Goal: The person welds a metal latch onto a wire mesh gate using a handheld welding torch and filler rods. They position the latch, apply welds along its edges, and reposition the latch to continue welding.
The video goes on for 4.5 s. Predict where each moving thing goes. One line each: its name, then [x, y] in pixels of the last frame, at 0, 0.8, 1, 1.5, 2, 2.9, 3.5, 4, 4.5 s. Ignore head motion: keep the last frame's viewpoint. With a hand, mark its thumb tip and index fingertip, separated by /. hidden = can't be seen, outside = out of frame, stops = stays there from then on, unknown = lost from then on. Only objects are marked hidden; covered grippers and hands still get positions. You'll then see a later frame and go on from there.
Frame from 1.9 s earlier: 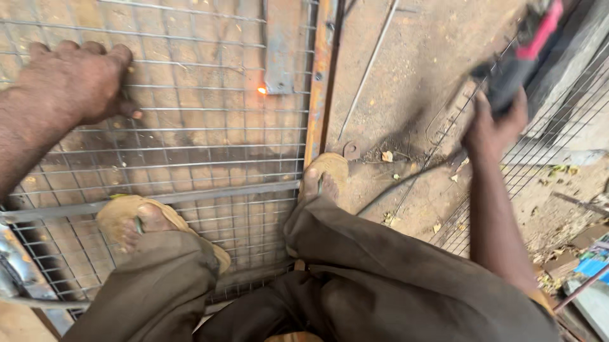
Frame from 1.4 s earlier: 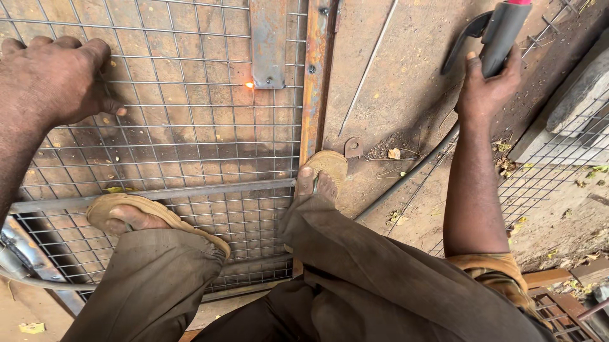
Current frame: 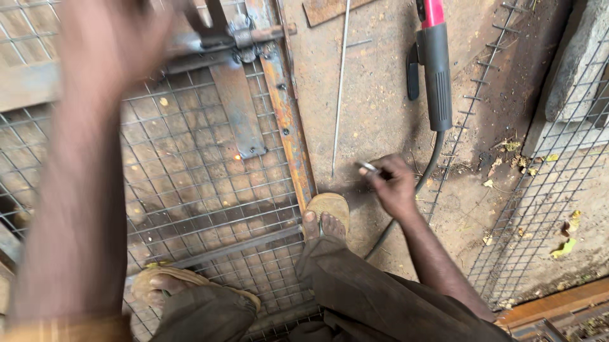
small metal latch staple with hole: [369, 168] [263, 141] [237, 138] [233, 118] [243, 130] [238, 110] stops
slotted metal latch hasp: [207, 19] [242, 102] stops
left hand: [184, 56]/[178, 30] [267, 153]/[262, 141] [247, 152]/[240, 137] [227, 125]/[216, 110] [236, 133]/[232, 125] [235, 115]/[236, 115] [238, 112]/[239, 116] stops
right hand: [360, 174]/[365, 169] [270, 170]/[265, 156] [274, 163]/[271, 152] [269, 155]/[267, 148] [247, 139]/[248, 128] [263, 139]/[259, 134] [259, 143]/[259, 119] [263, 143]/[257, 123] [269, 141]/[256, 126]

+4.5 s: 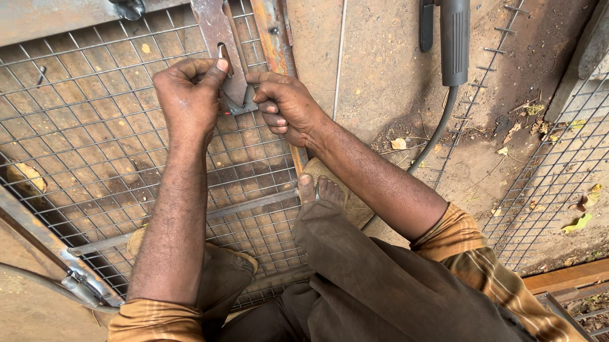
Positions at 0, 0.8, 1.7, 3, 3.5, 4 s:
left hand: [223, 61]/[221, 65] [221, 61]/[220, 64] [222, 62]/[211, 76] [221, 63]/[211, 76] [220, 62]/[213, 64] [223, 62]/[215, 65]

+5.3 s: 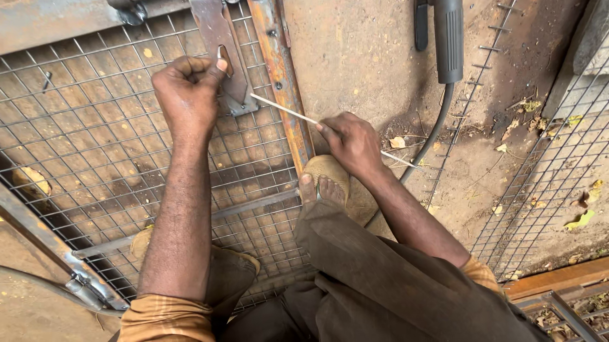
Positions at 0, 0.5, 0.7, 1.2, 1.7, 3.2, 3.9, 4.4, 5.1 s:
loose welding rod: [333, 130] [336, 118] [333, 115] [333, 112] [418, 81] [337, 97] stops
left hand: [222, 65]/[216, 67] [220, 64]/[217, 67] [220, 64]/[217, 68] [222, 66]/[219, 69] [221, 66]/[217, 68] [221, 63]/[217, 66] [222, 64]/[211, 72] [222, 65]/[199, 52] [227, 89]/[202, 57]
right hand: [321, 128]/[322, 126] [320, 112]/[322, 111] [318, 109]/[322, 108] [318, 108]/[321, 110] [389, 81]/[388, 76] [333, 92]/[330, 90] stops

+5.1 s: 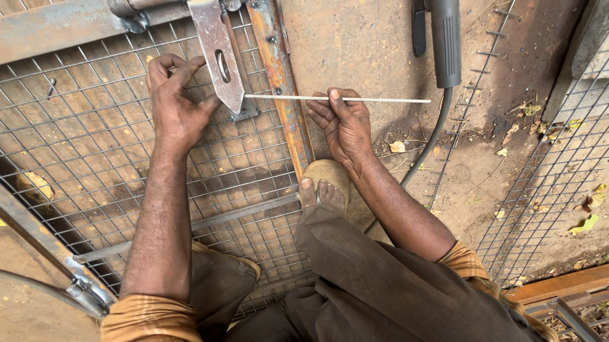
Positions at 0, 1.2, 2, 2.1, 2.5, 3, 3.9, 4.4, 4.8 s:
black and red electrode holder: [445, 17] [445, 17] [445, 17] [445, 17] [445, 17] [445, 17] [445, 17] [445, 17] [445, 5]
loose welding rod: [337, 99] [335, 75] [392, 57] [383, 62] [363, 66] [343, 73] stops
slotted metal latch hasp: [217, 55] [209, 39] hidden hidden hidden hidden hidden outside outside
left hand: [229, 93]/[203, 61] [241, 93]/[218, 71] [240, 91]/[220, 52] [241, 92]/[220, 52] [242, 92]/[221, 53] [239, 91]/[217, 52] [225, 73]/[220, 68] [223, 69]/[223, 71] [222, 68]/[222, 69]
right hand: [336, 94]/[331, 92] [341, 68]/[332, 68] [369, 44]/[361, 48] [366, 48]/[358, 51] [350, 80]/[359, 88] [244, 89]/[245, 79] [235, 84]/[242, 87] [305, 53]/[323, 30] [422, 35]/[455, 23]

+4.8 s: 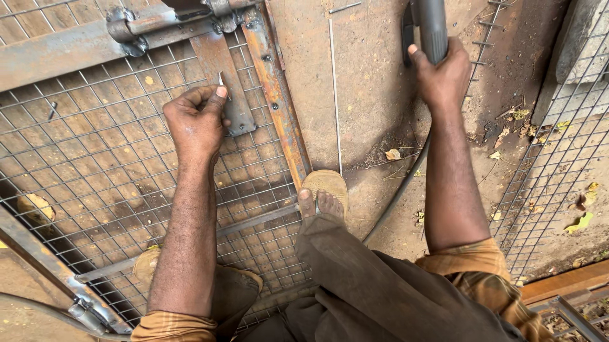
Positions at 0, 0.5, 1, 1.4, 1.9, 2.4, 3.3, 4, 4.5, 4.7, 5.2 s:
black and red electrode holder: [431, 23] [461, 144] [365, 174] [381, 170] [360, 185] [357, 187] [355, 183] [374, 178] [411, 166] [477, 147] [502, 144]
loose welding rod: [336, 95] [336, 95] [336, 95] [336, 95] [336, 95] [336, 95] [336, 95] [336, 95] [336, 95] [336, 95] [360, 59]
small metal latch staple with hole: [222, 82] [221, 86] [226, 87] [229, 91] [235, 90] [234, 90] [232, 89] [226, 82] [223, 82] [228, 97] [228, 97]
left hand: [224, 89]/[224, 90] [220, 90]/[221, 92] [223, 89]/[222, 97] [223, 92]/[223, 97] [225, 90]/[226, 101] [224, 94]/[224, 98] [225, 92]/[226, 96] [224, 88]/[219, 94] [219, 83]/[211, 85] [262, 92]/[262, 78] [349, 96]/[342, 96]
right hand: [412, 50]/[442, 39] [476, 168]/[475, 125] [344, 232]/[385, 164] [348, 227]/[390, 163] [341, 239]/[371, 173] [337, 239]/[367, 173] [336, 235]/[365, 172] [346, 229]/[391, 170] [367, 217]/[426, 161] [403, 200]/[477, 155] [421, 193]/[498, 151]

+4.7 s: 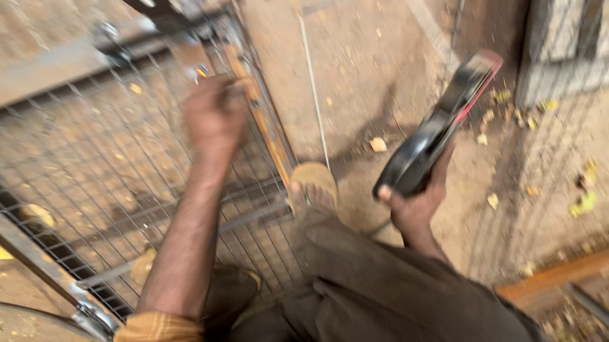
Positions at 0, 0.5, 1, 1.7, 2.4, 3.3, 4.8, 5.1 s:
black and red electrode holder: [438, 128] [460, 122] [444, 116] [428, 113] [423, 115] [411, 116] [417, 104] [411, 99]
loose welding rod: [314, 90] [328, 62] [250, 102] [150, 154] [112, 159] [124, 186] [102, 149] [103, 153]
left hand: [241, 98]/[239, 85] [324, 97]/[318, 97] [76, 48]/[78, 52] [145, 158]/[149, 147] [114, 162]/[114, 156] [145, 173]/[149, 162] [130, 147]/[119, 147] [93, 147]/[75, 153]
right hand: [379, 189]/[447, 141] [394, 179]/[466, 135] [386, 179]/[451, 128] [372, 183]/[442, 128] [369, 186]/[437, 130] [363, 189]/[428, 129] [366, 182]/[435, 120] [363, 182]/[429, 113]

